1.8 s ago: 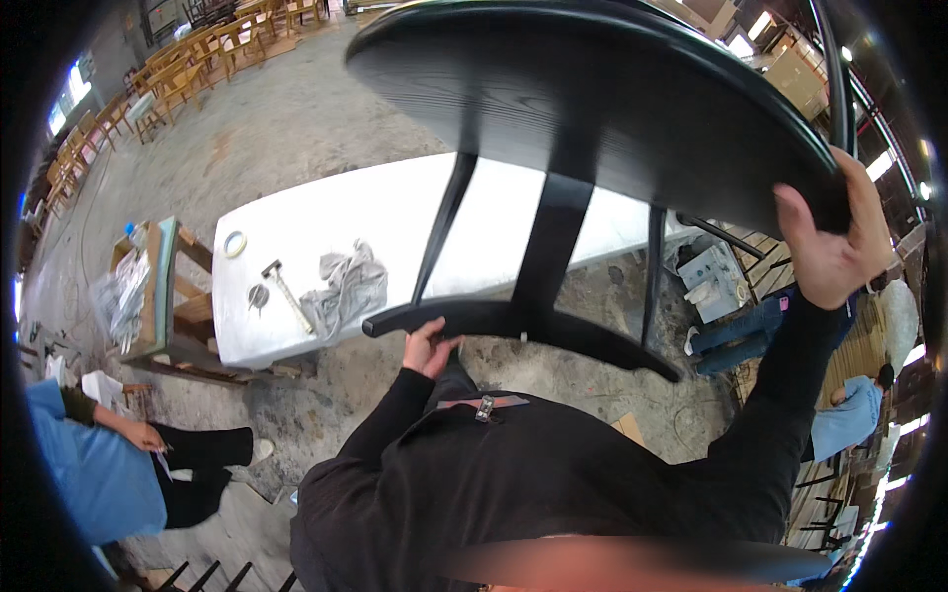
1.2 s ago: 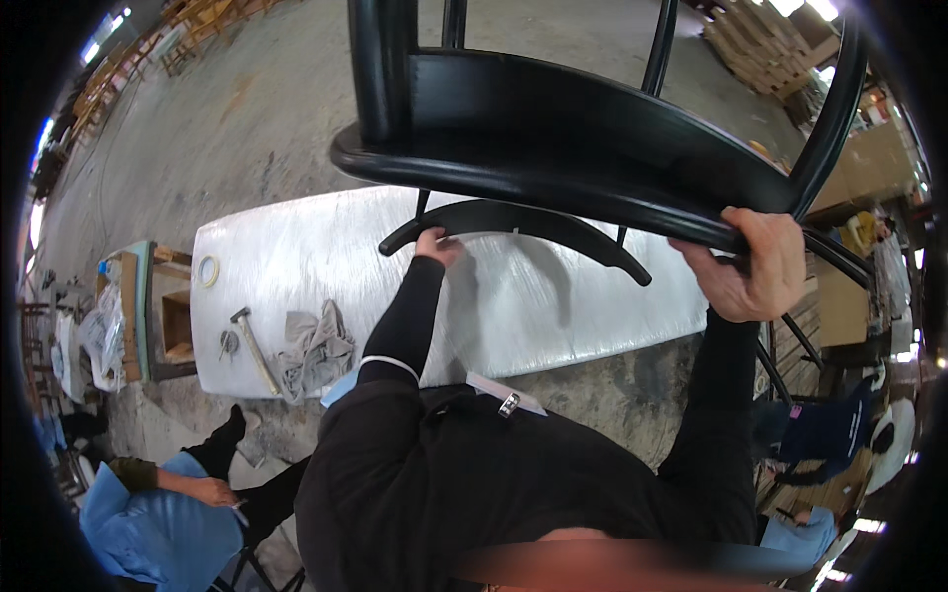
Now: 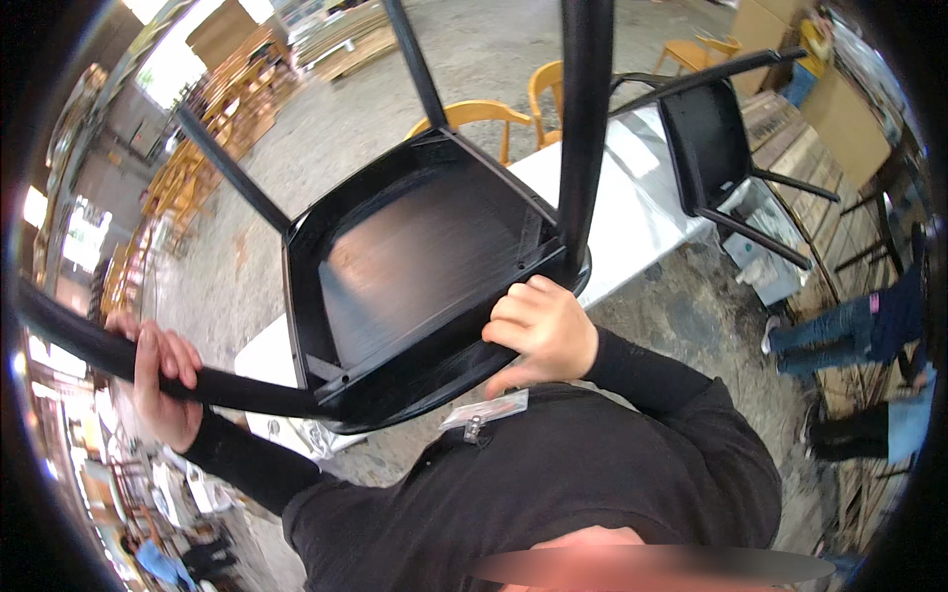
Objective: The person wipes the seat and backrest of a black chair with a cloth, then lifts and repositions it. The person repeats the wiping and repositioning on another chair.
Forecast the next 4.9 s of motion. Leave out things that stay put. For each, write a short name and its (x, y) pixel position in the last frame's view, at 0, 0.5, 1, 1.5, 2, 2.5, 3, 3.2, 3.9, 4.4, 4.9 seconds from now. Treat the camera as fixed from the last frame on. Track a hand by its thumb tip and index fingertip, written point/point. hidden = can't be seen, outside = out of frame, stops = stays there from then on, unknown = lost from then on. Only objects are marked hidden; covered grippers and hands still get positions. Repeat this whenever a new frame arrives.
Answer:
black wooden chair: (427, 266) (424, 275) (476, 217) (579, 150) (616, 192) (625, 209) (628, 192) (618, 188) (591, 209) (555, 214) (555, 217)
gray cloth: (315, 438) (315, 438) (315, 438) (315, 438) (315, 438) (315, 438) (315, 438) (315, 438) (315, 438) (315, 438) (324, 408)
left hand: (147, 329)/(134, 324) (127, 317)/(122, 313) (134, 192)/(128, 183) (394, 150)/(372, 146) (502, 356)/(496, 362) (552, 393)/(542, 392) (558, 355)/(544, 352) (554, 350)/(535, 349) (584, 359)/(562, 348) (440, 393)/(421, 384) (362, 409)/(348, 415)
right hand: (489, 388)/(510, 335) outside outside (718, 17)/(720, 13) (754, 206)/(761, 203) (751, 260)/(750, 258) (733, 236)/(733, 234) (729, 250)/(730, 246) (720, 265)/(719, 256) (656, 319)/(650, 302) (588, 384)/(575, 347)

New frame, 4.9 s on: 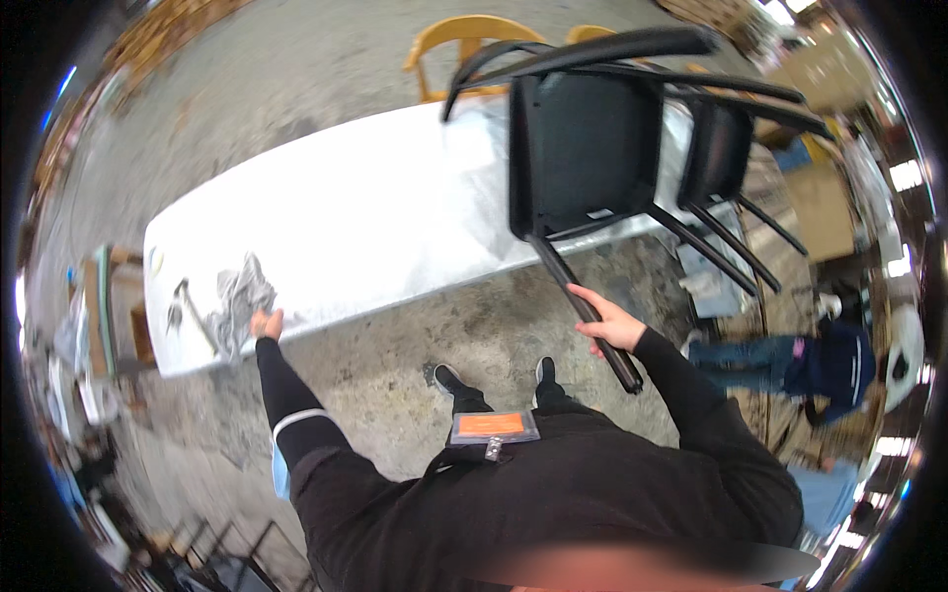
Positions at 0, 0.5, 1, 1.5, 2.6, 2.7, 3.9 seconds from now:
gray cloth: (241, 300) (349, 286) (421, 333) (451, 355) (514, 392) (516, 394) (523, 396)
small metal feeler gauge: hidden hidden hidden hidden (541, 86) (538, 87) (527, 211)
left hand: (289, 308)/(269, 314) (301, 297)/(308, 278) (405, 337)/(399, 308) (440, 368)/(424, 341) (498, 409)/(480, 393) (503, 414)/(485, 397) (513, 414)/(495, 402)
right hand: (580, 328)/(570, 287) (578, 315)/(570, 272) (647, 489)/(636, 485) (666, 466)/(658, 467) (542, 94)/(540, 90) (539, 96)/(536, 93) (529, 207)/(522, 206)

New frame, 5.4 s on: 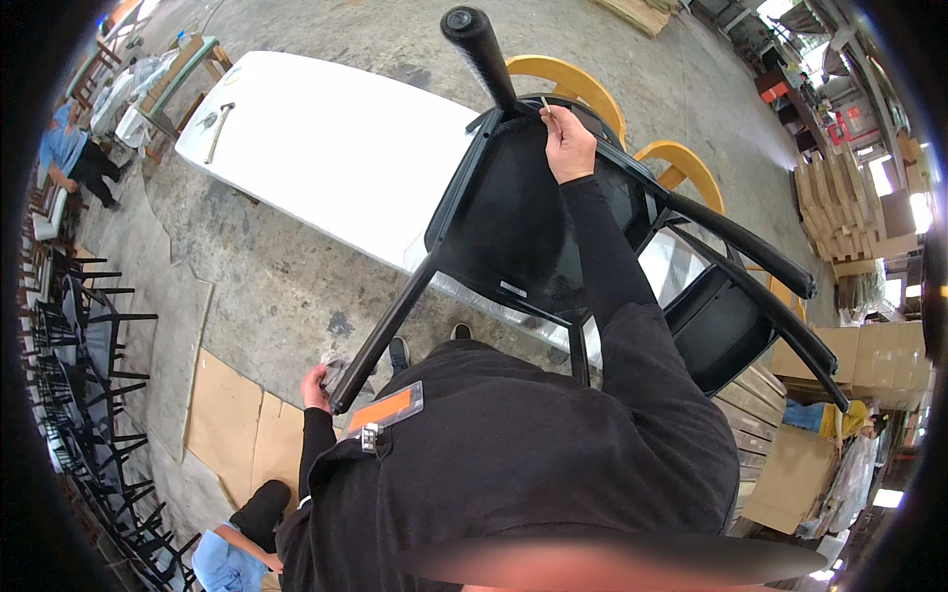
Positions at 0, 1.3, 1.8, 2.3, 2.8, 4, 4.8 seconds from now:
gray cloth: (335, 374) (332, 354) (337, 347) stops
small metal feeler gauge: (545, 107) (662, 188) (676, 230) (667, 247) (661, 239) (597, 321) (593, 321)
left hand: (321, 359)/(323, 352) (325, 348)/(329, 344) (329, 340)/(333, 336) (332, 332)/(335, 326) (333, 338)/(336, 335) stops
right hand: (545, 116)/(548, 107) (657, 190)/(660, 187) (675, 229)/(678, 225) (668, 245)/(670, 242) (662, 239)/(665, 236) (595, 324)/(597, 314) (588, 334)/(588, 328)

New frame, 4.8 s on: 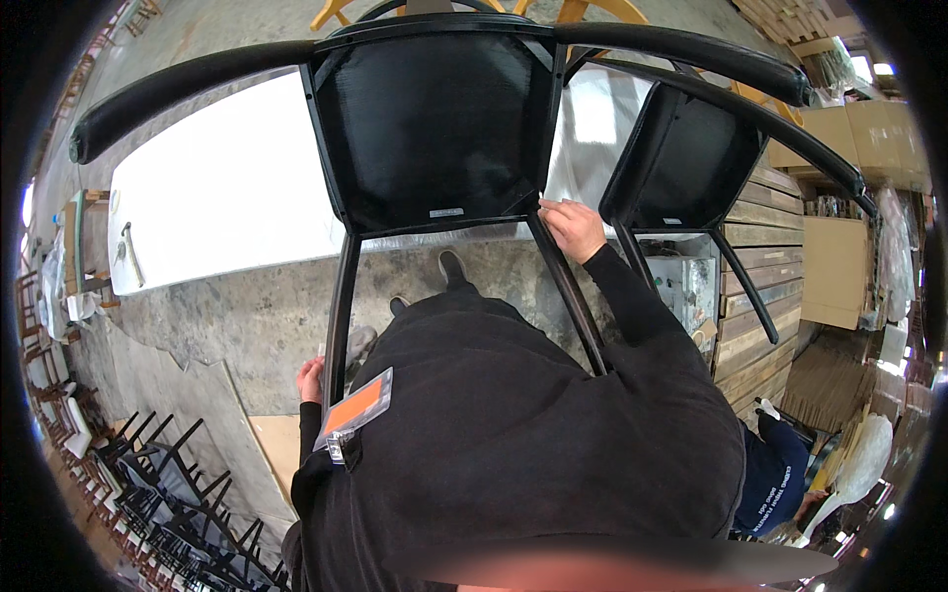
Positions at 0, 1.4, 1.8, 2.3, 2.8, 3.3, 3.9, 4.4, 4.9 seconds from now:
gray cloth: (323, 355) (325, 353) (327, 355) (328, 353) (330, 355) (340, 369) (343, 369) (345, 371) (302, 381)
small metal feeler gauge: (545, 203) (513, 215) (502, 224) (500, 238) (422, 266) (383, 261) (381, 252) (299, 379) hidden
left hand: (321, 352)/(324, 348) (324, 354)/(326, 349) (326, 359)/(328, 354) (326, 358)/(328, 353) (330, 360)/(331, 355) (339, 374)/(341, 369) (340, 378)/(341, 372) (345, 372)/(344, 368) (286, 374)/(281, 365)
right hand: (547, 219)/(545, 214) (514, 221)/(512, 217) (509, 237)/(500, 232) (508, 247)/(503, 245) (442, 275)/(426, 273) (394, 258)/(385, 256) (394, 250)/(387, 252) (305, 410)/(293, 398) (325, 452)/(288, 423)

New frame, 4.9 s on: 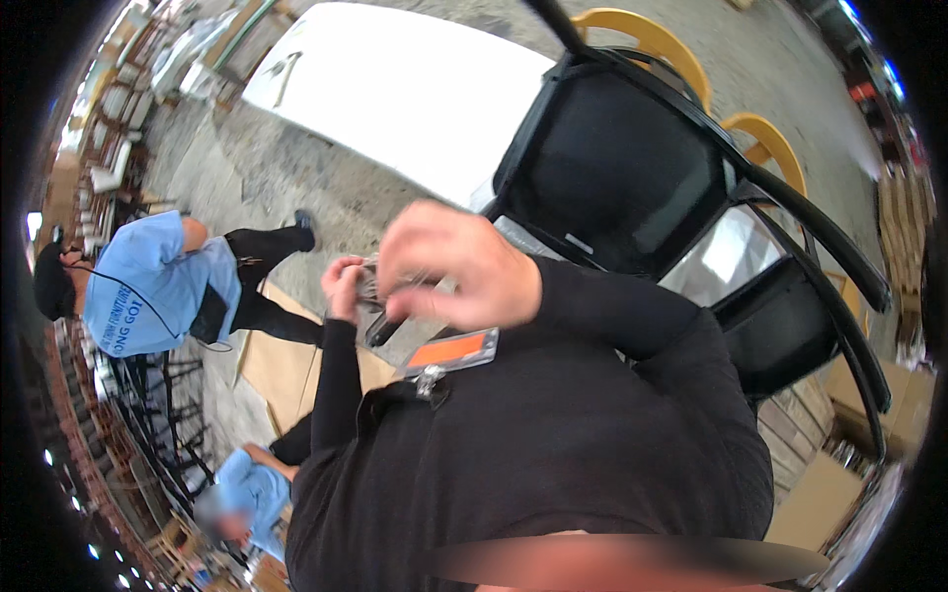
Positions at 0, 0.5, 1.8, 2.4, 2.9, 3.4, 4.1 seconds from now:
gray cloth: (370, 281) (520, 128) (575, 143) (573, 144) (675, 180) (681, 179) (591, 195)
left hand: (362, 266)/(364, 256) (422, 233)/(416, 201) (415, 309)/(428, 287) (411, 299)/(419, 277) (448, 11)/outside outside outside
right hand: (405, 338)/(394, 291) (529, 155)/(531, 117) (548, 162)/(557, 150) (574, 167)/(581, 150) (626, 156)/(652, 165) (652, 155)/(681, 167) (559, 194)/(576, 181)

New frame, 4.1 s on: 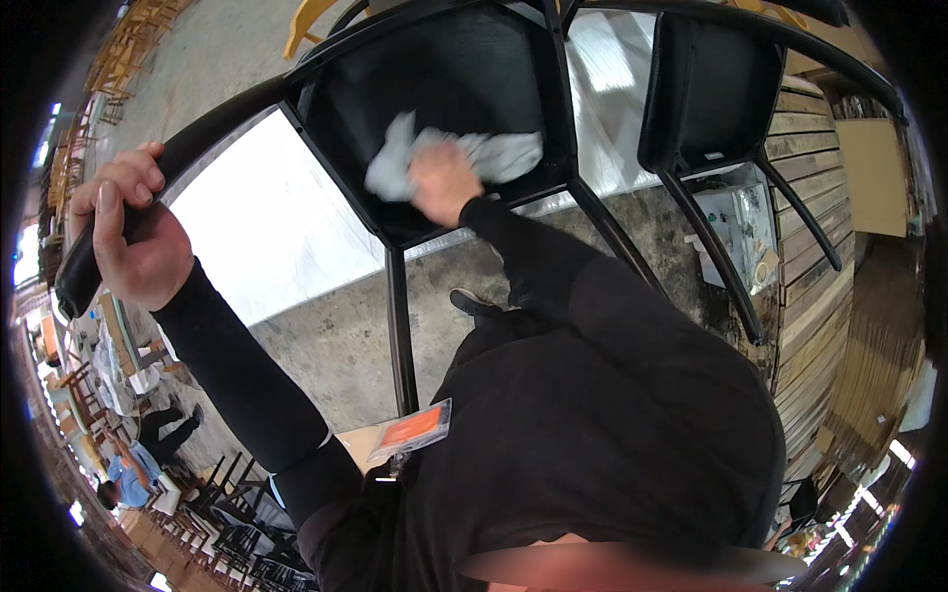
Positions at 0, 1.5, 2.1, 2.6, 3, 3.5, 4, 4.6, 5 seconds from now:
gray cloth: (444, 157) (528, 148) (517, 129) (394, 121) (381, 30) outside (428, 19) outside (567, 73)
left hand: (109, 199)/(123, 200) (137, 162)/(145, 164) (133, 162)/(141, 173) (122, 183)/(130, 196) (128, 184)/(135, 200) (131, 186)/(136, 197) (129, 186)/(136, 197) (111, 190)/(126, 205) (103, 197)/(118, 213)
right hand: (421, 185)/(420, 161) (541, 139)/(548, 139) (517, 108)/(520, 97) (403, 135)/(391, 115) (305, 44)/(348, 45) outside (397, 10)/(415, 6) outside (545, 77)/(543, 82)

